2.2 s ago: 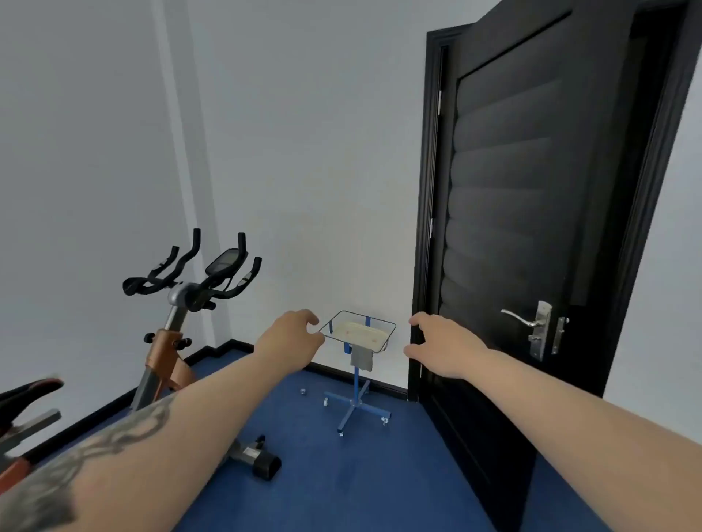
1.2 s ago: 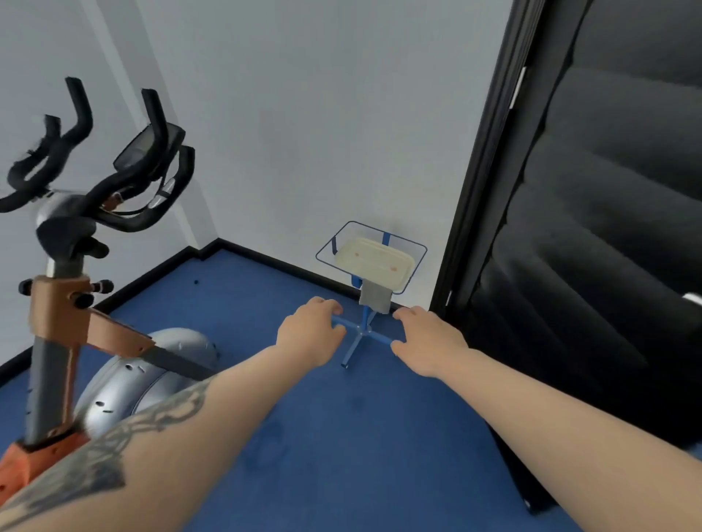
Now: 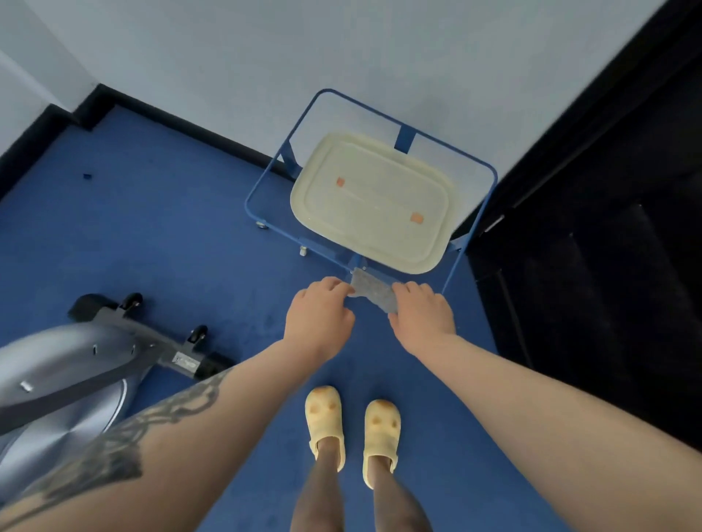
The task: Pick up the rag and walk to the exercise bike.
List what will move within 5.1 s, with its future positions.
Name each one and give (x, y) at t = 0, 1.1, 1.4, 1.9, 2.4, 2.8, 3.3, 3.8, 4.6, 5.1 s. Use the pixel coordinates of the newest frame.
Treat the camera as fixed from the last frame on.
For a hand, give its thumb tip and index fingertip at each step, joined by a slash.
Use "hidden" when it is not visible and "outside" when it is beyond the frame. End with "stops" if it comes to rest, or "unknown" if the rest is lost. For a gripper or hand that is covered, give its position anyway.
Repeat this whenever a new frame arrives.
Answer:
grey rag: (373, 290) (253, 347) outside outside hidden hidden hidden hidden hidden hidden
left hand: (341, 302)/(350, 282) (166, 455)/(164, 416) outside unknown
right hand: (390, 305)/(394, 285) (229, 370)/(239, 368) outside unknown

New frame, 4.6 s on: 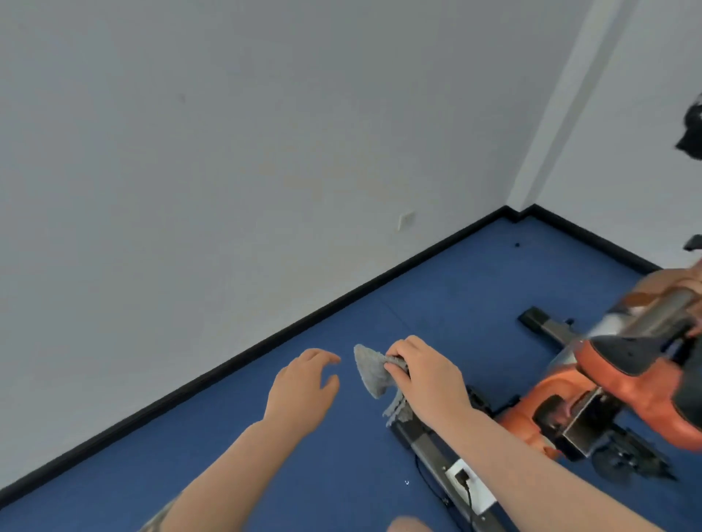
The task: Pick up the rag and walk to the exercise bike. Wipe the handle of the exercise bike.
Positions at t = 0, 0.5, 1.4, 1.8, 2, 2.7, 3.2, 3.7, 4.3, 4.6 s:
grey rag: (377, 374) (431, 283) (516, 181) (597, 160) (656, 135) outside (685, 128) outside stops
left hand: (331, 370)/(340, 354) (405, 266)/(415, 260) (488, 172)/(499, 172) (576, 148)/(590, 147) (611, 138)/(627, 135) (686, 115)/outside (689, 112)/outside (692, 118)/outside (689, 118)/outside (697, 120)/outside
right hand: (388, 358)/(390, 359) (442, 276)/(443, 280) (535, 174)/(531, 176) (625, 153)/(621, 153) (681, 122)/(681, 125) (690, 113)/outside (697, 122)/outside (678, 129)/outside (701, 123)/outside outside

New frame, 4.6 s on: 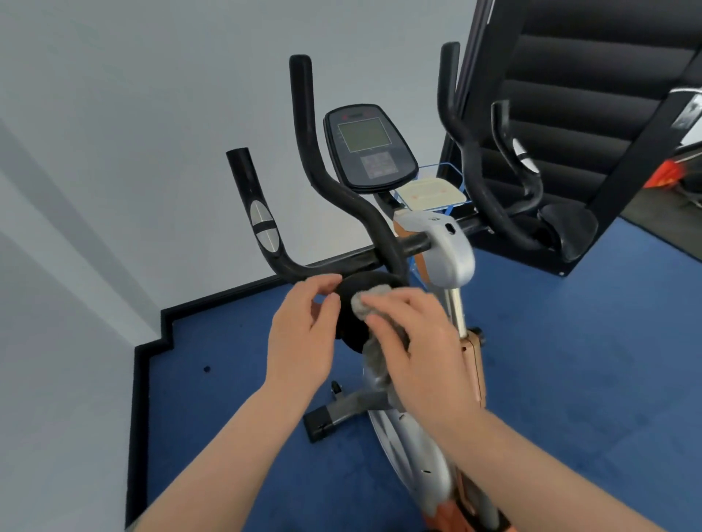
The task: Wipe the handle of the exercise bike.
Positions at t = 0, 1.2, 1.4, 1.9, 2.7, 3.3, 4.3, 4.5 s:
grey rag: (372, 313) (382, 301) (377, 296) (386, 304) (375, 295) (373, 295) (366, 297) (365, 293)
left hand: (331, 296)/(343, 277) (330, 290)/(351, 280) (332, 291)/(353, 279) (335, 292)/(357, 284) (337, 288)/(356, 285) (328, 282)/(354, 287) (331, 283)/(353, 280) (339, 281)/(361, 269)
right hand: (374, 316)/(364, 294) (381, 277)/(372, 264) (378, 270)/(369, 255) (398, 277)/(389, 267) (369, 257)/(388, 269) (365, 266)/(368, 278) stops

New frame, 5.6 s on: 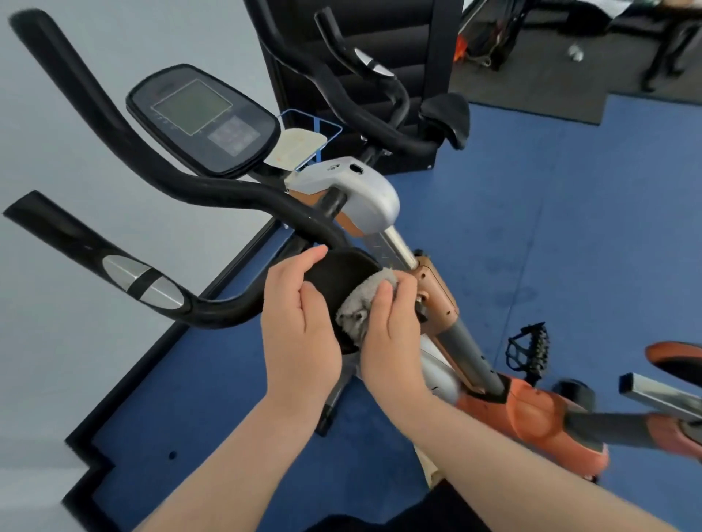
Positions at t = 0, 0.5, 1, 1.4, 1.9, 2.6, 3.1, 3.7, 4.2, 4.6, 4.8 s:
grey rag: (361, 304) (358, 280) (339, 289) (338, 303) (337, 316) (343, 295) (341, 298) (330, 293) (344, 291) (342, 290) (338, 292)
left hand: (304, 285)/(326, 247) (295, 284)/(302, 242) (289, 307)/(298, 276) (305, 329)/(281, 297) (307, 337)/(272, 304) (294, 311)/(297, 280) (291, 317)/(295, 289) (290, 315)/(290, 289) (294, 313)/(295, 284) (278, 291)/(292, 269) (278, 293)/(297, 274)
right hand: (358, 286)/(356, 298) (356, 254)/(366, 244) (338, 297)/(317, 282) (324, 300)/(310, 298) (348, 322)/(331, 324) (330, 291)/(304, 277) (297, 279)/(278, 277) (286, 265)/(299, 261) (313, 275)/(297, 267) (313, 261)/(290, 264) (310, 267)/(290, 263)

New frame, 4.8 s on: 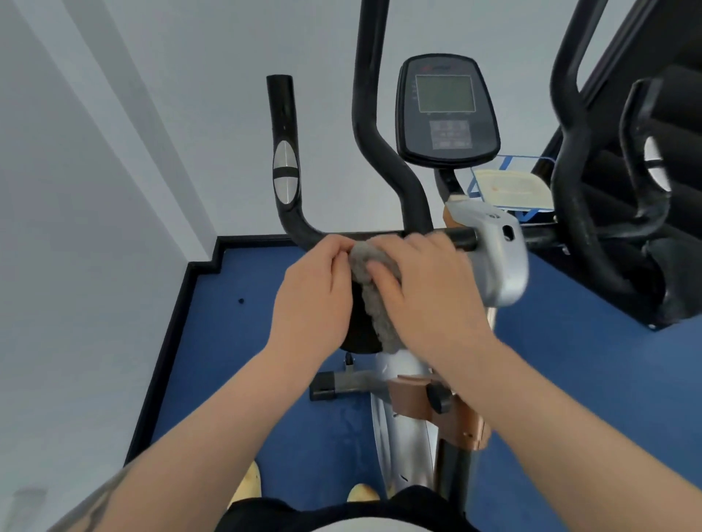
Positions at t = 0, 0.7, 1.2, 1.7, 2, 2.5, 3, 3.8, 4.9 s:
grey rag: (374, 294) (368, 287) (375, 294) (365, 288) (365, 284) (374, 287) (367, 280) (369, 294) (332, 296)
left hand: (336, 250)/(363, 253) (335, 249)/(363, 250) (333, 252)/(361, 251) (329, 251)/(355, 252) (329, 251)/(354, 252) (331, 253)/(359, 254) (329, 251)/(356, 254) (325, 257)/(353, 258) (309, 277)/(343, 257)
right hand: (372, 255)/(367, 241) (365, 243)/(384, 248) (374, 265)/(391, 262) (363, 246)/(392, 256) (366, 241)/(393, 257) (376, 246)/(399, 262) (369, 245)/(392, 262) (380, 279)/(379, 249) (333, 291)/(331, 276)

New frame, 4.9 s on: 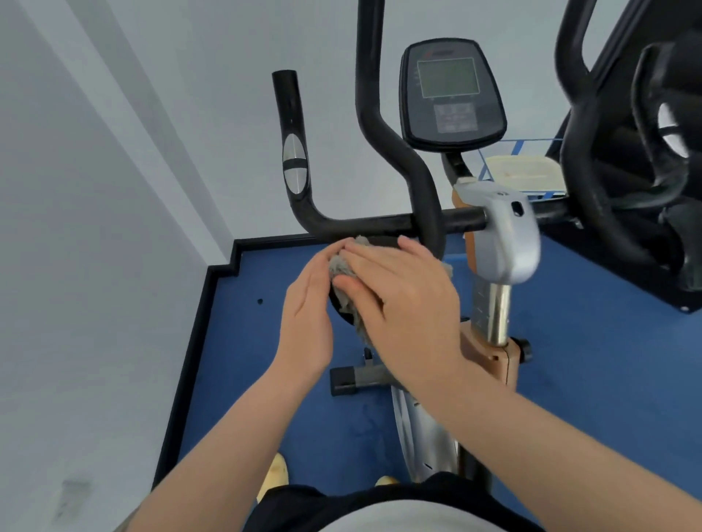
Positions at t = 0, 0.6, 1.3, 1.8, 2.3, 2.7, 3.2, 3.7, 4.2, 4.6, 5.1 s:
grey rag: (347, 276) (349, 284) (380, 253) (382, 236) (403, 272) (388, 261) (394, 271) (390, 248) (397, 257) (396, 260) (389, 262)
left hand: (324, 261)/(355, 241) (324, 256)/(356, 242) (339, 243)/(340, 275) (346, 242)/(341, 273) (348, 245)/(341, 274) (346, 244)/(342, 273) (335, 244)/(353, 275) (333, 246)/(330, 282) (330, 250)/(335, 288) (335, 254)/(347, 286) (339, 281)/(340, 273)
right hand: (347, 271)/(344, 258) (358, 272)/(352, 261) (387, 245)/(384, 228) (390, 223)/(398, 234) (442, 231)/(409, 224) (389, 218)/(397, 233) (388, 229)/(392, 224) (365, 196)/(361, 191) (393, 248)/(396, 230) (395, 228)/(393, 228) (371, 227)/(352, 230)

